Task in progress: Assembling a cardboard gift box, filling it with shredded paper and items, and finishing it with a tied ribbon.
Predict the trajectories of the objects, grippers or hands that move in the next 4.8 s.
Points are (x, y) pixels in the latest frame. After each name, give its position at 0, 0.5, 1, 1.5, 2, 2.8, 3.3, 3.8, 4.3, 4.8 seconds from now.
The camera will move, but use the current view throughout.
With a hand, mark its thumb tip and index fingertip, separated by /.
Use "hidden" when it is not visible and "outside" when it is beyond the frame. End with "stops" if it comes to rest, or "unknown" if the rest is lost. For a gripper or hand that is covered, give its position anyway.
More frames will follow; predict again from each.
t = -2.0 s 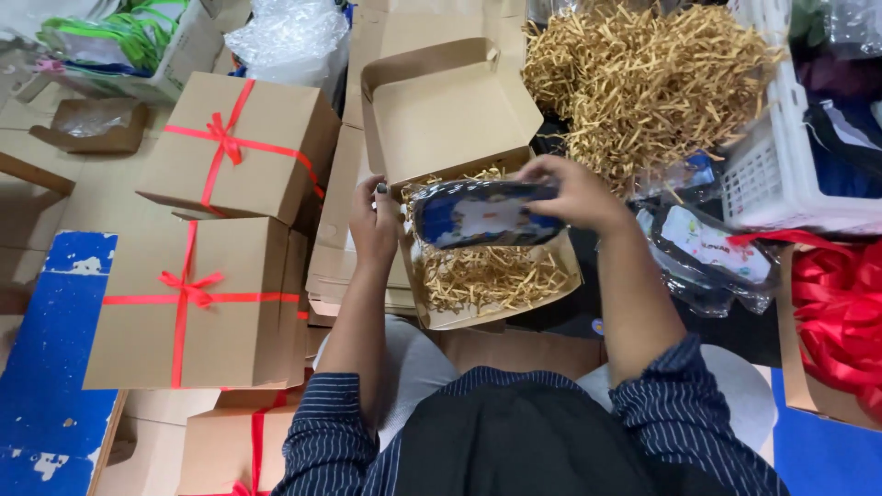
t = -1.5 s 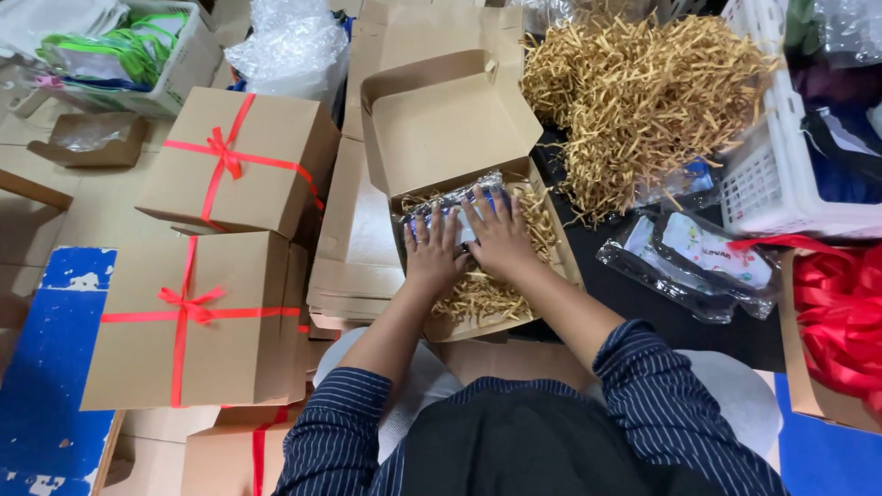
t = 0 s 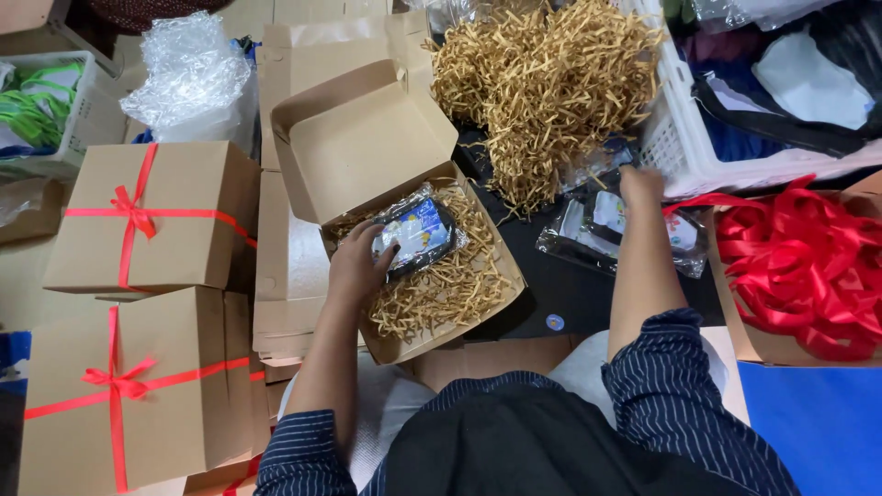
blue patterned pouch in plastic wrap: (411, 234) (407, 234) (405, 237) (386, 227) stops
blue patterned pouch in plastic wrap: (599, 163) (583, 166) (627, 150) (410, 251) (399, 248) (404, 244) (412, 248) (382, 260) stops
white pouch labelled ALEVAN: (650, 225) (650, 225) (650, 225) (650, 225) (650, 225) (650, 225) (647, 221) (427, 267) (433, 286) (432, 285)
left hand: (394, 246)/(382, 226) (383, 246)/(376, 229) (385, 244)/(379, 228) (370, 250)/(361, 232) (430, 296)/(408, 236) (428, 299)/(407, 236) (422, 261)/(415, 231) (405, 270)/(401, 240) (426, 297)/(418, 247) (436, 313)/(421, 257)
right hand: (621, 165)/(635, 164) (617, 150)/(628, 156) (680, 170)/(742, 149) (458, 262)/(473, 231) (429, 268)/(421, 224) (500, 221)/(510, 167) (619, 220)/(607, 193) (440, 329)/(423, 300) (448, 296)/(431, 254) (447, 298)/(431, 257)

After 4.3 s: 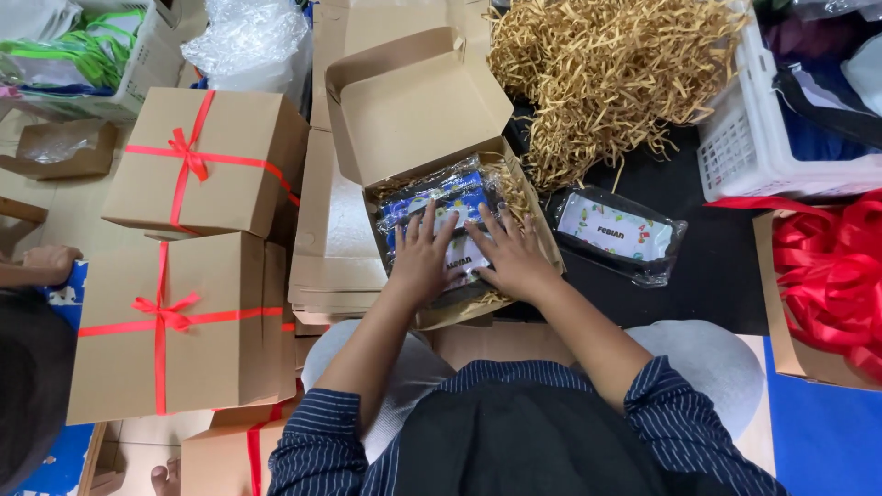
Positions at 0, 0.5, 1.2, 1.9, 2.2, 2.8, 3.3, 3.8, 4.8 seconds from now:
cardboard gift box with hinged lid: (462, 231) (462, 231) (462, 232) (462, 236) (461, 232) (458, 230) (464, 232) (441, 214) (438, 202)
white pouch labelled ALEVAN: (466, 259) (464, 258) (441, 263) stops
white pouch labelled FEBIAN: (613, 233) (613, 233) (619, 228) (539, 184) (502, 205) (490, 197) (451, 185) stops
left hand: (456, 271)/(454, 219) (464, 288)/(456, 231) (397, 216)/(404, 192) (375, 205)/(378, 207) (362, 202)/(353, 183) (360, 180)/(340, 164) (352, 171)/(358, 161) (300, 163)/(321, 143) (342, 204)/(343, 166)
right hand: (479, 272)/(467, 228) (477, 275)/(466, 231) (582, 263)/(595, 196) (529, 202)/(533, 147) (457, 202)/(484, 163) (483, 175)/(493, 156) (520, 114)/(519, 124) (517, 102)/(497, 102) (522, 124)/(499, 116)

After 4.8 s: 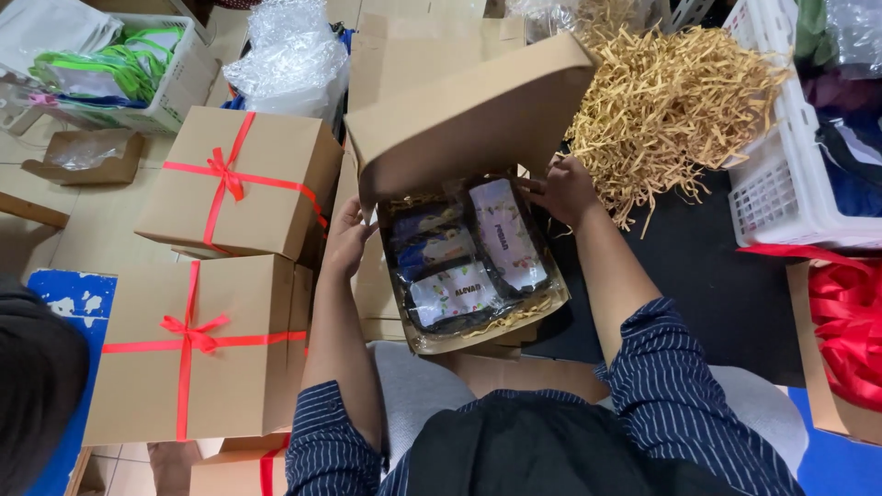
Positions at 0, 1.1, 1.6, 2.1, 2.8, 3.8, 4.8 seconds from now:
cardboard gift box with hinged lid: (469, 234) (463, 230) (473, 252) (472, 252) (470, 226) (473, 225) (461, 217)
left hand: (372, 230)/(375, 194) (358, 210)/(363, 201) (375, 250)/(378, 206) (400, 241)/(393, 246) (415, 248)/(378, 235) (426, 263)/(396, 236) (411, 262)/(384, 237)
right hand: (556, 162)/(532, 153) (533, 171)/(523, 173) (548, 201)/(529, 181) (531, 231)/(529, 219) (544, 298)/(546, 243) (547, 284)/(545, 280) (537, 259)/(540, 257)

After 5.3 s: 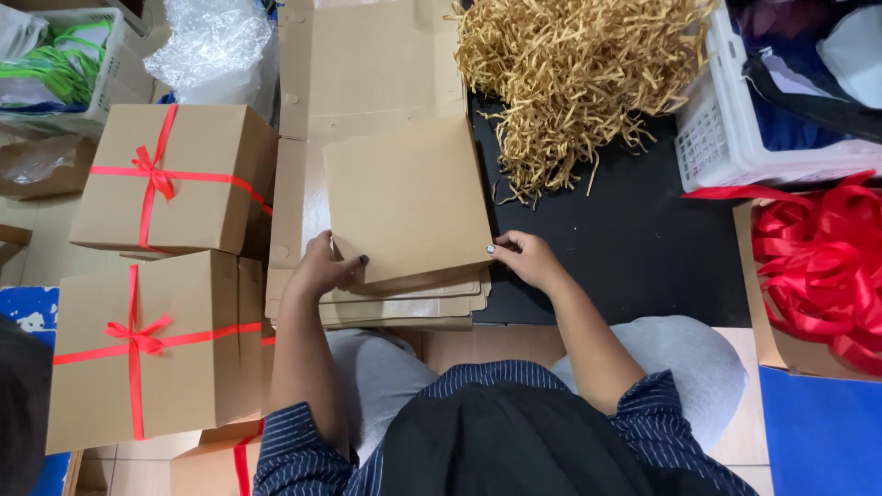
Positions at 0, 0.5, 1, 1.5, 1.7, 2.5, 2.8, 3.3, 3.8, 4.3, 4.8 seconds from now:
cardboard gift box with hinged lid: (408, 204) (413, 206) (408, 208) (405, 212) (404, 214) (581, 259) (578, 261) (572, 254) stops
length of red satin ribbon: hidden hidden hidden hidden hidden hidden hidden hidden hidden (703, 277) (582, 257)
left hand: (362, 259)/(331, 232) (408, 282)/(371, 206) (400, 255)/(362, 195) (408, 239)/(364, 188) (388, 226)/(328, 200) (540, 292)/(512, 237) (544, 293)/(514, 235) (555, 299)/(512, 237) (551, 290)/(509, 235) (607, 283)/(613, 254) (527, 259)/(528, 264)
right hand: (493, 245)/(495, 242) (504, 187)/(500, 175) (485, 156)/(487, 152) (430, 222)/(448, 175) (436, 224)/(465, 173) (608, 281)/(647, 217) (610, 280)/(649, 218) (740, 228)/(755, 212) (860, 224)/outside (622, 282)/(604, 271) (643, 262)/(631, 254)

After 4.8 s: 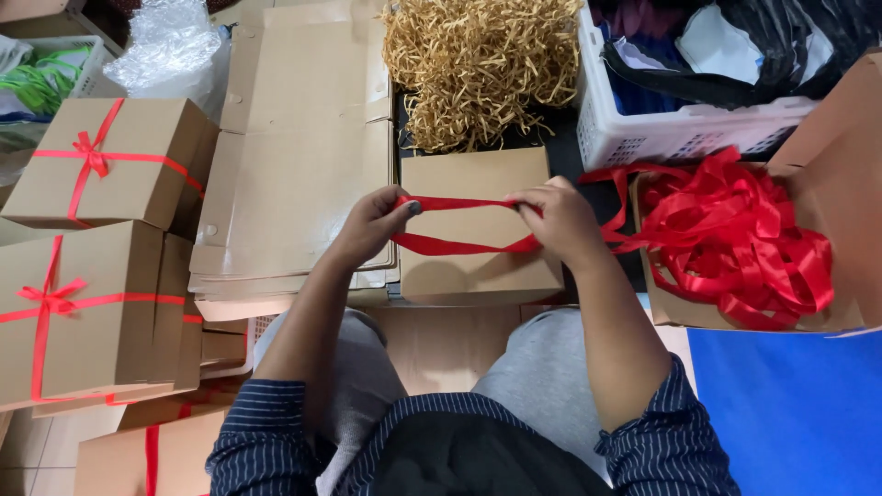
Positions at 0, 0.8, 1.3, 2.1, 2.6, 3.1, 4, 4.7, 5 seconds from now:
length of red satin ribbon: (466, 204) (424, 177) (458, 206) (472, 211) (472, 171) (479, 190) (473, 202) stops
left hand: (415, 205)/(417, 211) (217, 165)/(218, 179) (382, 206)/(378, 177) (378, 205)/(377, 210) (243, 142)/(252, 156) (342, 207)/(335, 217) (389, 211)/(394, 215) (391, 206)/(384, 183) (418, 232)/(404, 219)
right hand: (521, 208)/(510, 200) (616, 185)/(615, 178) (562, 218)/(565, 193) (564, 218)/(579, 227) (712, 184)/(708, 184) (720, 180)/(758, 165) (598, 197)/(588, 200) (581, 191)/(589, 172) (530, 207)/(551, 200)

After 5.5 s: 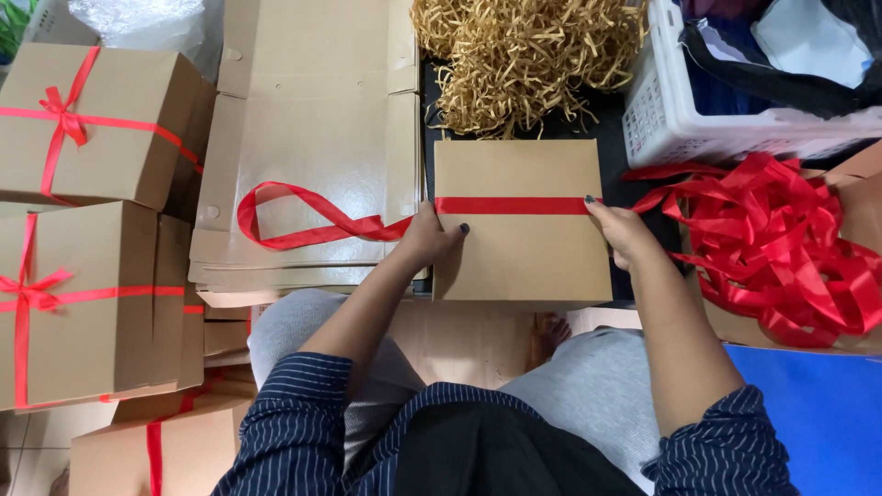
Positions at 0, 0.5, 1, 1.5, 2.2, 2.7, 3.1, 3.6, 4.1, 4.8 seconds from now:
cardboard gift box with hinged lid: (520, 220) (533, 190) (520, 203) (511, 222) stops
length of red satin ribbon: (513, 205) (518, 201) (434, 160) (456, 193) (453, 110) (463, 45) (496, 14) (529, 86) (532, 57) (519, 57)
left hand: (464, 227)/(440, 216) (447, 218)/(423, 163) (427, 204)/(441, 178) (465, 234)/(471, 213) (451, 140)/(470, 85) (464, 29)/(498, 20) (501, 27)/(522, 31) (540, 68)/(540, 87) (529, 31)/(520, 89) (533, 68)/(570, 27)
right hand: (582, 203)/(586, 211) (613, 207)/(623, 183) (598, 208)/(591, 188) (581, 235)/(578, 213) (553, 100)/(537, 94) outside outside outside (590, 66)/(572, 50) (534, 81)/(540, 84)

